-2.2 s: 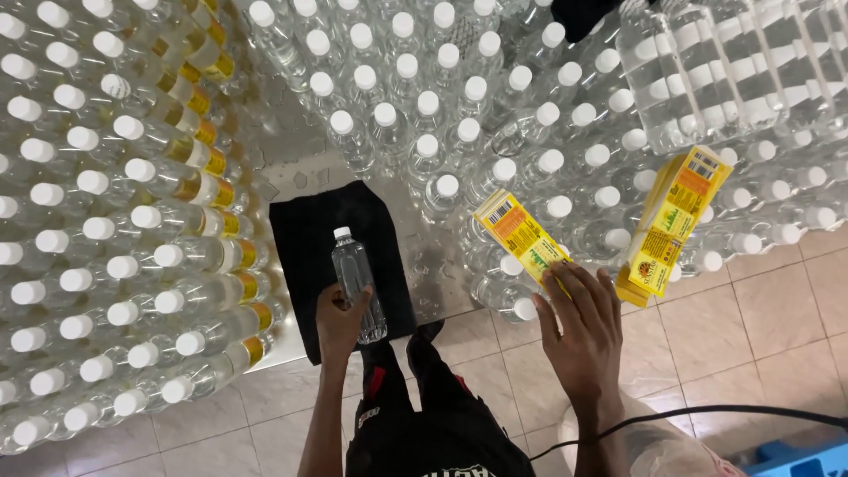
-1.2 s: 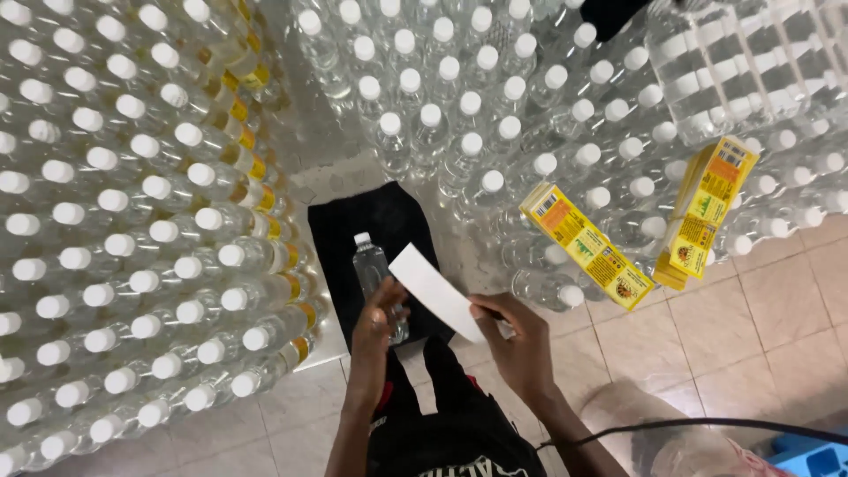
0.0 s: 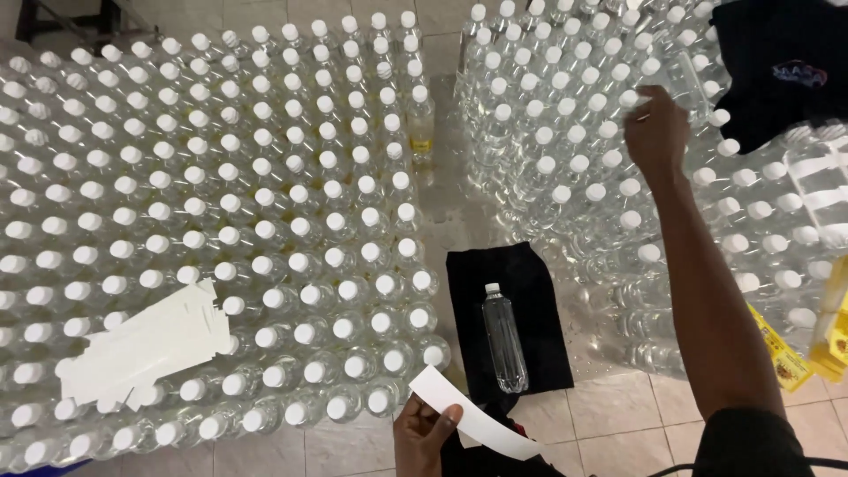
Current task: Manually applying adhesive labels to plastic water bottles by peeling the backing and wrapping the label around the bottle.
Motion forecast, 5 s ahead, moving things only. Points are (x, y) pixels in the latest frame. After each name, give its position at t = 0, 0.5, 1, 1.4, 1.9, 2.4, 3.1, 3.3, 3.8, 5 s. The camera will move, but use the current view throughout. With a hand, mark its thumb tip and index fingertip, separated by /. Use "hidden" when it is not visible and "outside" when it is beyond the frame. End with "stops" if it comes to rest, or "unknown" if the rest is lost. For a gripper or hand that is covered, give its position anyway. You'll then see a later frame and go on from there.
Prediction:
yellow adhesive label: (474, 417) (450, 426) (430, 437) (429, 436) (430, 434) (425, 427) (508, 380) (589, 395) (675, 391) (599, 385)
left hand: (457, 406)/(447, 395) (428, 413)/(420, 398) (409, 428)/(400, 407) (411, 430)/(408, 420) (410, 425)/(408, 407) (406, 416)/(405, 403) (519, 389)/(509, 363) (571, 399)/(560, 372) (649, 402)/(635, 384) (573, 367)/(568, 356)
right hand: (635, 119)/(635, 93) (397, 187)/(395, 180) (370, 198)/(367, 194) (367, 210)/(369, 207) (375, 222)/(376, 211) (376, 226)/(358, 193) (518, 369)/(512, 349) (597, 381)/(590, 358) (671, 411)/(692, 376) (662, 435)/(644, 420)

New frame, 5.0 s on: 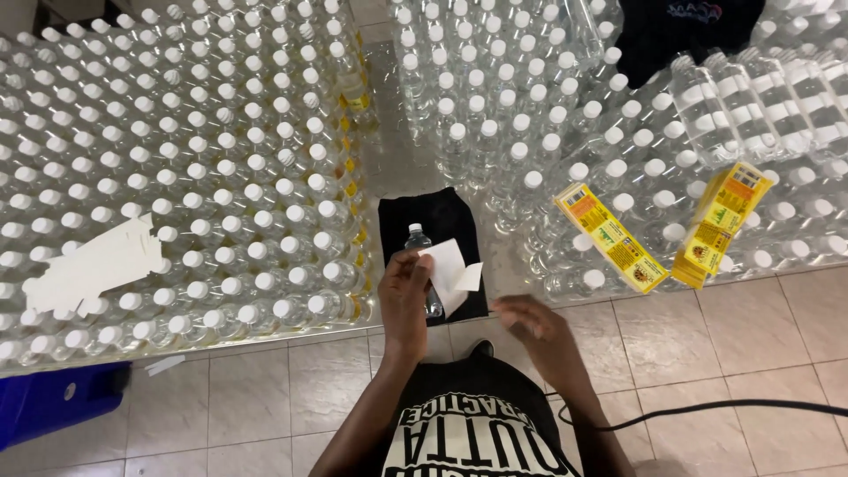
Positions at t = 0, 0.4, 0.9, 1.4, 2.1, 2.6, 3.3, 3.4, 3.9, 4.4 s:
yellow adhesive label: (450, 276) (446, 314) (427, 276) (415, 282) (396, 256) (424, 250) (457, 296) (455, 294) (440, 284) (433, 286)
white label backing strip: hidden hidden hidden (396, 297) (119, 246) (101, 263) stops
left hand: (424, 258)/(428, 254) (434, 286)/(430, 263) (411, 306)/(418, 271) (367, 290)/(393, 282) (42, 262)/(58, 250) (141, 282)/(145, 273) (431, 288)/(435, 282) (439, 291)/(438, 285) (420, 283)/(421, 289) (413, 284)/(411, 290)
right hand: (505, 318)/(495, 309) (459, 288)/(459, 280) (419, 294)/(415, 285) (388, 303)/(383, 291) (439, 278)/(443, 268) (450, 284)/(441, 278) (492, 318)/(478, 322) (498, 315)/(484, 317) (464, 295)/(459, 290) (448, 283)/(454, 285)

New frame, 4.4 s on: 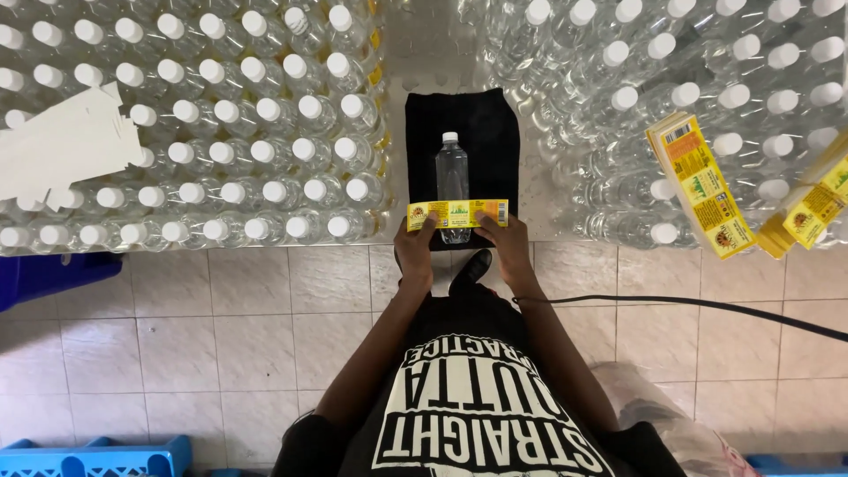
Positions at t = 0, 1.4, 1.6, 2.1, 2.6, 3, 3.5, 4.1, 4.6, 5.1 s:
clear water bottle: (453, 188) (453, 188) (453, 188) (466, 177) (481, 174) (506, 183) (518, 197) (614, 176) (659, 256) (579, 297)
yellow adhesive label: (457, 213) (455, 219) (452, 216) (477, 208) (528, 187) (530, 209) (540, 234) (565, 202) (588, 189) (525, 234)
left hand: (438, 210)/(432, 215) (439, 214)/(432, 223) (439, 214)/(431, 218) (433, 206)/(426, 192) (492, 140)/(449, 106) (518, 152)/(497, 127) (546, 179)/(529, 149) (643, 241)/(640, 164) (593, 225)/(599, 204) (556, 241)/(556, 228)
right hand: (474, 212)/(479, 213) (467, 217)/(474, 215) (461, 219)/(472, 215) (480, 218)/(496, 201) (531, 218)/(589, 172) (522, 229)/(569, 174) (561, 244)/(560, 176) (578, 203)/(660, 154) (602, 281)/(685, 232) (602, 320)/(578, 270)

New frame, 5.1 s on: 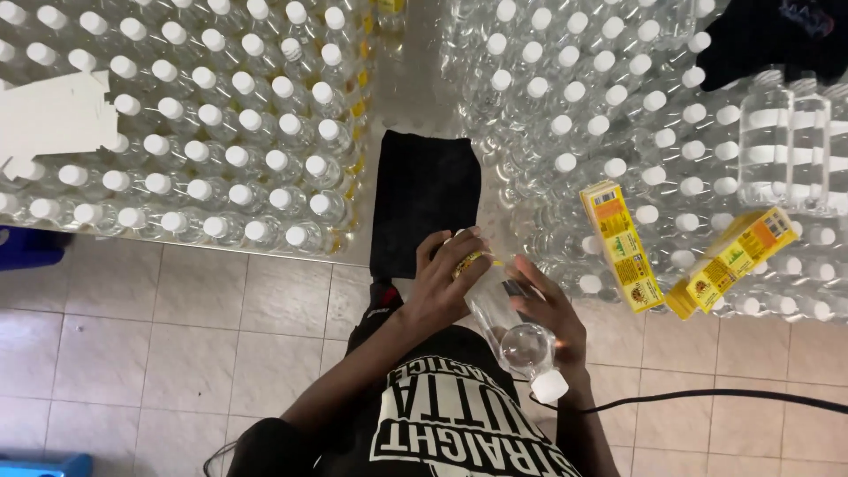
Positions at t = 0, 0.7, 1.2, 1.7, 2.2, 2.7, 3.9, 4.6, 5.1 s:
clear water bottle: (510, 325) (429, 83) (409, 39) (394, 4) stops
yellow adhesive label: (470, 262) (396, 96) (394, 58) (392, 28) stops
clear water bottle: hidden hidden hidden hidden (436, 21) (442, 165) (432, 214) stops
left hand: (495, 270)/(495, 257) (439, 262)/(432, 233) (416, 260)/(423, 250) (422, 254)/(429, 247) (417, 254)/(425, 248) (409, 270)/(413, 260) (411, 241)/(405, 226) (573, 368)/(584, 357) unknown
right hand: (526, 345)/(511, 298) (405, 104)/(443, 63) unknown

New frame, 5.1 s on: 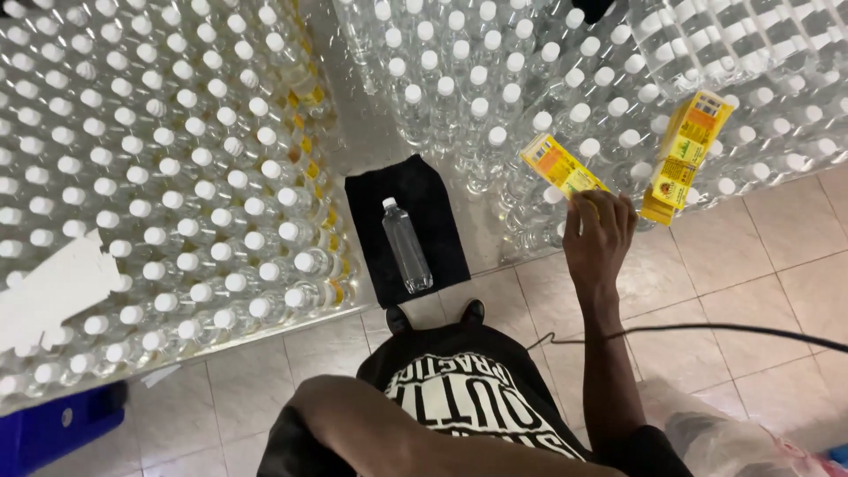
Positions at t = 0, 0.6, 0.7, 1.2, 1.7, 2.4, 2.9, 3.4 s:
yellow adhesive label: (572, 179) (470, 244) (465, 244) (462, 243) (472, 261) (432, 246) (452, 242) (416, 262)
right hand: (570, 201)/(574, 198) (500, 246)/(501, 236) (488, 246)/(491, 234) (447, 247)/(458, 221) (469, 240)/(470, 235) (511, 246)/(503, 238) (487, 241)/(490, 234) (419, 269)/(418, 261)

